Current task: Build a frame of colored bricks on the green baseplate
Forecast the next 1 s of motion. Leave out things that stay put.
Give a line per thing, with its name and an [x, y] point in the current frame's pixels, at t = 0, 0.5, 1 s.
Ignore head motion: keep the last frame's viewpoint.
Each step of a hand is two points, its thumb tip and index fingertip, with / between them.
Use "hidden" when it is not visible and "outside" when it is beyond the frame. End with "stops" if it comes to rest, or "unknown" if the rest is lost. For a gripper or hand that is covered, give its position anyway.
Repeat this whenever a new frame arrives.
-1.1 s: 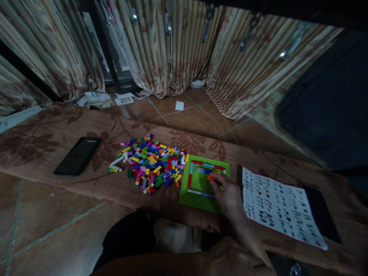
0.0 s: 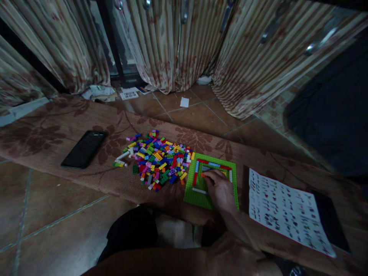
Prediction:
left hand: [214, 202]/[217, 204] [231, 210]/[232, 215] [246, 231]/[248, 238]

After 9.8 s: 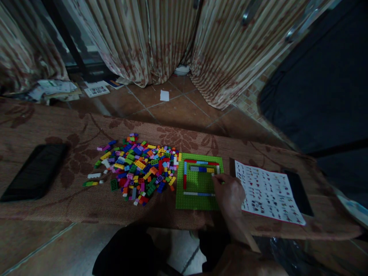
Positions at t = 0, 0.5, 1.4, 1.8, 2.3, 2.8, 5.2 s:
left hand: [206, 197]/[215, 210] [213, 199]/[219, 210] outside outside [218, 206]/[218, 212] outside unknown

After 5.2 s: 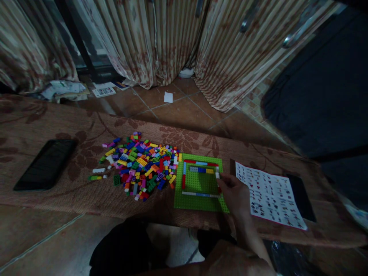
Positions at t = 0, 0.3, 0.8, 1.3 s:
long white brick: [218, 177] [221, 181] [225, 183] [206, 177]
right hand: [217, 179]/[218, 175] [224, 183]/[221, 177] [227, 185]/[222, 177] [209, 181]/[205, 175]

